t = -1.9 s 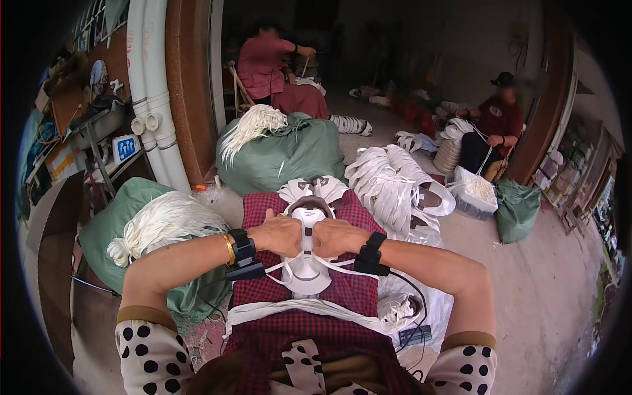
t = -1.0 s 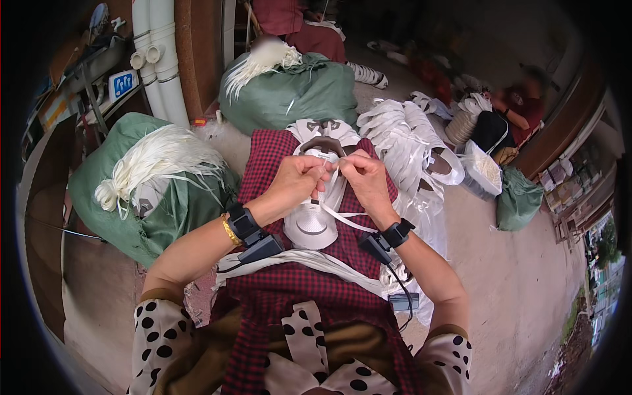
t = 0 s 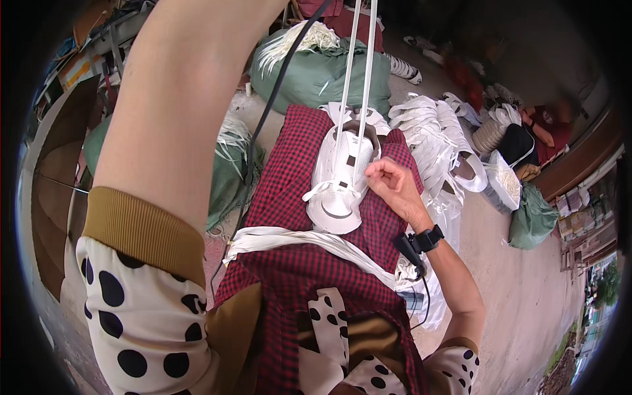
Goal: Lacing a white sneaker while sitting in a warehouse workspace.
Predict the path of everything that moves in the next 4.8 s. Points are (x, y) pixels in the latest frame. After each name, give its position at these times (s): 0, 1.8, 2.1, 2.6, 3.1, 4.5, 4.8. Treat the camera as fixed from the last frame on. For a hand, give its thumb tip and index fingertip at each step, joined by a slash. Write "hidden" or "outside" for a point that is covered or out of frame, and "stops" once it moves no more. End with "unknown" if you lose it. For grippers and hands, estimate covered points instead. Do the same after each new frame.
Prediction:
flat white shoelace: (346, 148) (342, 188) (341, 188) (342, 184) (360, 193) (359, 122) (369, 142)
left hand: outside (337, 136)/(337, 119) (308, 205)/(311, 199) (319, 184)/(334, 170) (356, 190)/(357, 189) (327, 221)/(338, 208) (332, 173)/(335, 169)
right hand: (367, 180)/(365, 175) (364, 128)/(368, 138) (361, 130)/(364, 140) (357, 130)/(363, 140) (352, 131)/(349, 138) (362, 22)/(372, 43) (400, 38)/(406, 64)

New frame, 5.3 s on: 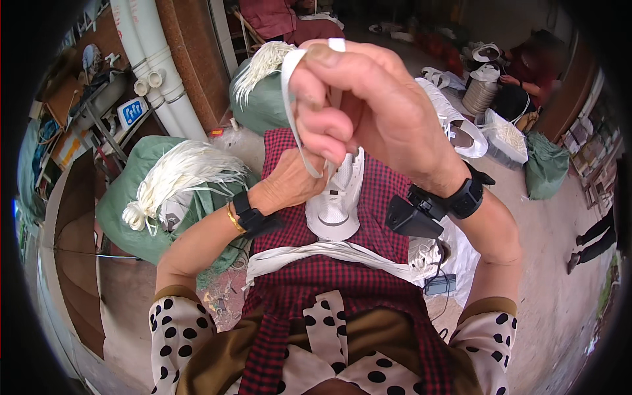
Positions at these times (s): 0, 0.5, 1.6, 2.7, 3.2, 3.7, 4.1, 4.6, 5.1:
flat white shoelace: (311, 163) (334, 184) (336, 187) (312, 190) (336, 196) stops
left hand: (329, 162)/(323, 160) (189, 147)/(192, 149) (278, 182)/(274, 173) (51, 194)/(48, 179) (304, 172)/(306, 169) (310, 183)/(309, 181) (311, 184)/(308, 182) (308, 184)/(320, 175) (315, 177)/(308, 174)
right hand: (332, 55)/(339, 111) (494, 128)/(489, 130) (400, 185)/(400, 181) (577, 181)/(577, 173) (359, 188)/(362, 187) (358, 188)/(362, 184) (356, 187)/(362, 185) (358, 189)/(350, 174) (355, 183)/(352, 182)

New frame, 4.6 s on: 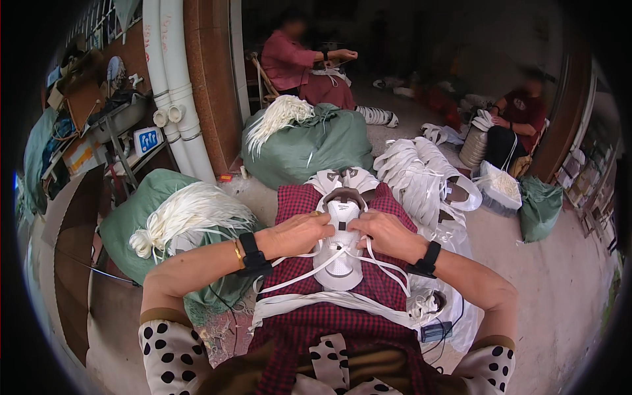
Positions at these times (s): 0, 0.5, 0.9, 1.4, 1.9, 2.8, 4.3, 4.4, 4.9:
flat white shoelace: (342, 251) (338, 249) (338, 250) (343, 248) (337, 254) (341, 237) (336, 232) (339, 238) (341, 236)
left hand: (317, 238)/(328, 231) (323, 232)/(317, 229) (324, 234)/(321, 228) (352, 207)/(354, 211) (354, 199)/(359, 204) (321, 243)/(321, 230) (312, 233)/(311, 220) (321, 243)/(319, 228) (328, 236)/(329, 229)
right hand: (362, 245)/(355, 231) (359, 238)/(356, 238) (351, 234)/(355, 232) (366, 190)/(360, 201) (344, 229)/(338, 233) (380, 242)/(376, 235) (360, 233)/(356, 222) (357, 230)/(354, 221) (351, 221)/(352, 221)

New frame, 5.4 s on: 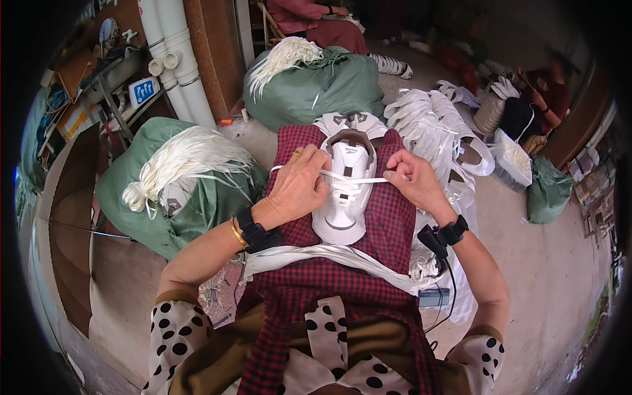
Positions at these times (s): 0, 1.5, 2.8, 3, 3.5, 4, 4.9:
flat white shoelace: (348, 181) (350, 195) (342, 193) stops
left hand: (317, 177)/(323, 164) (94, 132)/(95, 118) (322, 176)/(323, 165) (324, 177)/(332, 162) (326, 173)/(330, 167) (328, 174)/(323, 167) (365, 136)/(366, 150)
right hand: (390, 173)/(393, 169) (538, 180)/(539, 174) (367, 186)/(370, 177) (368, 187)/(367, 174) (369, 181)/(362, 177) (366, 183)/(372, 182) (379, 126)/(374, 130)

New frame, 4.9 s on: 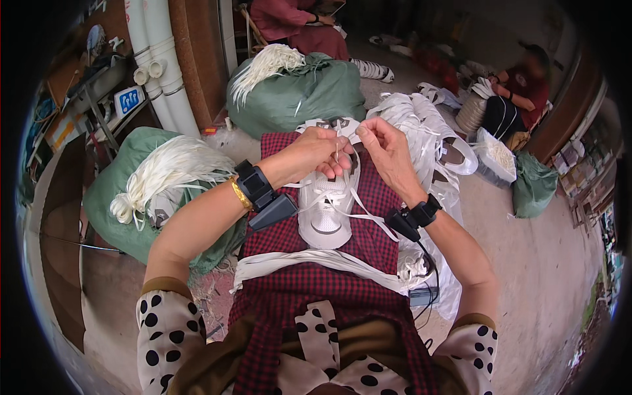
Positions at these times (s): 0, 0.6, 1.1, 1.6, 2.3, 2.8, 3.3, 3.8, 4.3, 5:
left hand: (347, 141)/(349, 155) (342, 139)/(350, 149) (334, 145)/(346, 136) (316, 145)/(323, 142) (295, 176)/(301, 176) (299, 183)/(304, 183) stops
right hand: (361, 131)/(356, 135) (348, 176)/(341, 171) (355, 154)/(346, 161) (353, 160)/(346, 162) (345, 181)/(343, 179) (341, 178)/(339, 175) (341, 180)/(340, 173) (350, 177)/(346, 169) (344, 178)/(341, 173) (303, 139)/(307, 145)

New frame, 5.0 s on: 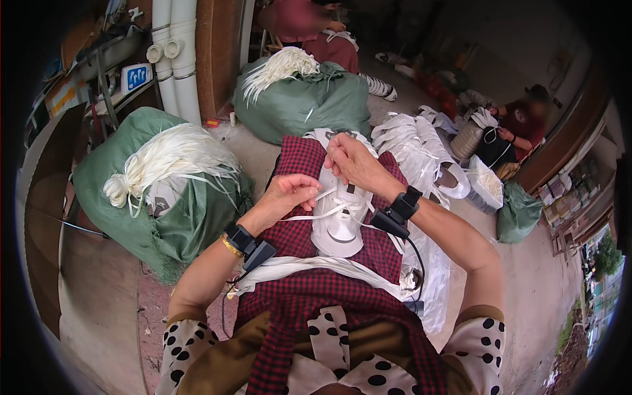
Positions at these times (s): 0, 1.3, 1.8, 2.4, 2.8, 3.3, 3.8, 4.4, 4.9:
white sneaker upper: (344, 202) (370, 201) (384, 208) (384, 208) (384, 208) (374, 206) (373, 208) (369, 208) (361, 205)
flat white shoelace: (342, 206) (357, 214) (358, 213) (348, 208) stops
left hand: (315, 190)/(321, 190) (332, 183)/(332, 181) (328, 184)/(327, 182) (330, 202)/(328, 201) (331, 183)/(332, 178) (337, 187)/(337, 184) (339, 183)/(344, 177) (340, 183)/(347, 170) (344, 173)/(355, 144)
right hand: (329, 148)/(330, 154) (337, 280)/(345, 272) (344, 268)/(351, 260) (315, 103)/(311, 109) (326, 135)/(328, 132) (346, 158)/(343, 156) (352, 158)/(346, 158) (357, 157)/(351, 158) (367, 166)/(365, 157)

